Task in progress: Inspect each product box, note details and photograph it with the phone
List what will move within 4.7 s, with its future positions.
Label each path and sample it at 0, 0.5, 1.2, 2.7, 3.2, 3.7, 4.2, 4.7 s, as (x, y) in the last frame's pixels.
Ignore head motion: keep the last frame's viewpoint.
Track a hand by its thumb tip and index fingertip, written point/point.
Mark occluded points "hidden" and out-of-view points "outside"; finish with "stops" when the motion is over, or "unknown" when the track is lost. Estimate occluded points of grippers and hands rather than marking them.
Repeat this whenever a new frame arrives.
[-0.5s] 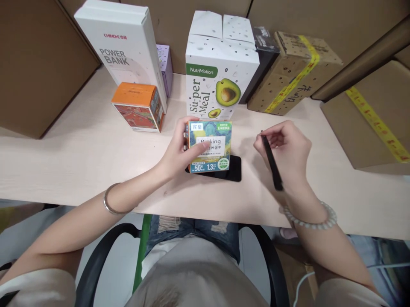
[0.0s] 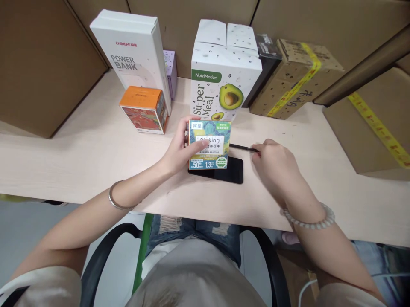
orange and teal Binking box: (209, 145) (201, 135) (191, 125) (203, 129) (192, 119) (134, 73) (116, 72) (113, 69)
black pen: (246, 148) (236, 149) stops
black smartphone: (219, 171) (214, 169) (213, 177) (241, 153) (251, 145) (203, 168) (206, 167) (208, 168)
left hand: (210, 143)/(199, 122) (200, 134)/(189, 113) (188, 123)/(177, 107) (205, 141)/(192, 107) (193, 142)/(159, 85) (115, 83)/(76, 29) (140, 96)/(85, 48) (203, 145)/(209, 143)
right hand: (259, 152)/(250, 152) (221, 187)/(217, 155) (228, 184)/(215, 157) (227, 172)/(269, 139) (230, 174)/(277, 132) (216, 179)/(209, 151) (216, 180)/(209, 155) (215, 181)/(208, 158)

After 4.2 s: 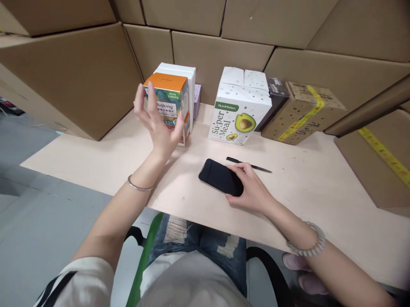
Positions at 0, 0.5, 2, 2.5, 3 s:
small printed cardboard box with yellow tape: (302, 113) (302, 113) (326, 107) (357, 169) (265, 158)
left hand: (179, 117)/(154, 88) (219, 159)/(225, 158) (217, 149)/(223, 143) (237, 165)/(239, 135) (215, 166)/(229, 127)
right hand: (228, 192)/(223, 168) (226, 193)/(221, 171) (310, 109)/(379, 95) (358, 199)/outside (312, 156)/(301, 104)

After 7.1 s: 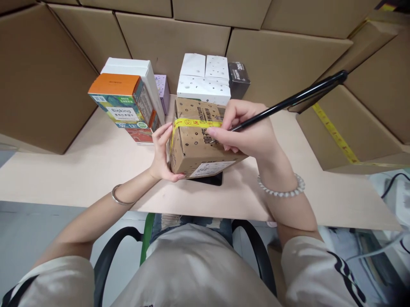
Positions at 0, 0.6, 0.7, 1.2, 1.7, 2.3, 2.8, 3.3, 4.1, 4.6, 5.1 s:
black pen: (285, 104) (275, 99) (274, 99) (245, 136) (233, 160) hidden hidden (227, 153) stops
black smartphone: (208, 179) (208, 179) (208, 179) (208, 179) (208, 179) (204, 177) (223, 173) (259, 145) (224, 152) (215, 155) (218, 154)
small printed cardboard box with yellow tape: (205, 139) (202, 136) (202, 137) (203, 133) (201, 135) (194, 138) (184, 136) (188, 139) hidden hidden hidden
left hand: (179, 189)/(170, 129) (175, 188)/(167, 131) (175, 187)/(167, 131) (173, 185)/(165, 124) (173, 183)/(160, 120) (170, 178)/(167, 117) (165, 186)/(152, 128) (170, 188)/(160, 132) unknown
right hand: (198, 132)/(230, 133) (196, 132)/(226, 135) (196, 133)/(226, 136) (235, 145)/(243, 160) (233, 151)/(235, 158) (205, 185)/(199, 161) (231, 187)/(227, 161) (246, 180)/(264, 130) (220, 202)/(222, 123) (213, 204)/(215, 121) (219, 196)/(217, 126)

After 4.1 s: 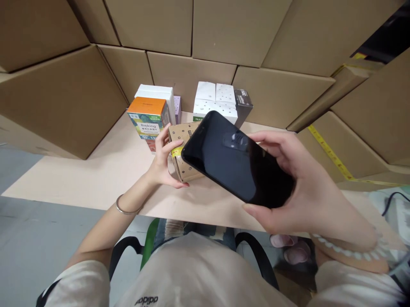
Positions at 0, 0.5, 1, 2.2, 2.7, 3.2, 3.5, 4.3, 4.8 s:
black smartphone: (238, 162) (229, 164) (231, 164) (206, 169) (205, 166) (195, 161) (199, 165) stops
small printed cardboard box with yellow tape: hidden hidden hidden (89, 156) (125, 121) (131, 113) (130, 110) (122, 106) (122, 106)
white Super Meal avocado box: (215, 108) (215, 108) (215, 108) (215, 108) (215, 108) (215, 108) (215, 108) (213, 126) (211, 129)
right hand: (236, 202)/(240, 140) (230, 204)/(234, 139) (234, 198)/(235, 142) (205, 180)/(209, 161) (204, 175)/(204, 159) (178, 174)/(177, 169) (173, 177)/(169, 173) (221, 148)/(236, 129) (219, 154)/(226, 131)

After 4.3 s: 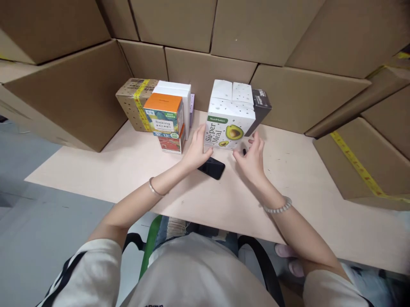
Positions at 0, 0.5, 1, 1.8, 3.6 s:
white Super Meal avocado box: (228, 126) (226, 129) (248, 137) (261, 142) (237, 129)
left hand: (211, 147)/(207, 123) (215, 145)/(206, 123) (218, 159)/(220, 133) unknown
right hand: (234, 149)/(251, 130) (231, 155)/(240, 132) (254, 156)/(273, 130) (267, 161)/(276, 141) (239, 170)/(249, 148)

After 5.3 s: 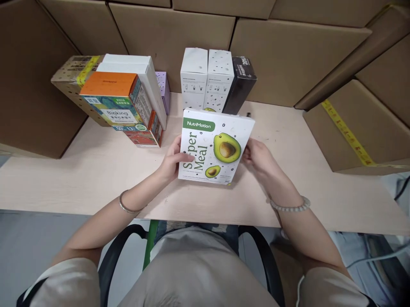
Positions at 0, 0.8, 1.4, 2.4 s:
black pen: hidden (258, 176) (258, 190) hidden
white Super Meal avocado box: (213, 148) (219, 151) (221, 159) (212, 153)

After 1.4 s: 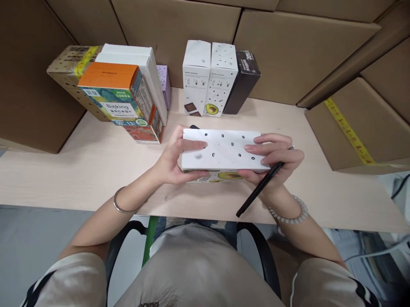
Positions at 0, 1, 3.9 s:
white Super Meal avocado box: (224, 155) (214, 150) (196, 140)
left hand: (207, 180)/(206, 145) (204, 166)/(180, 115) (181, 154)/(162, 96)

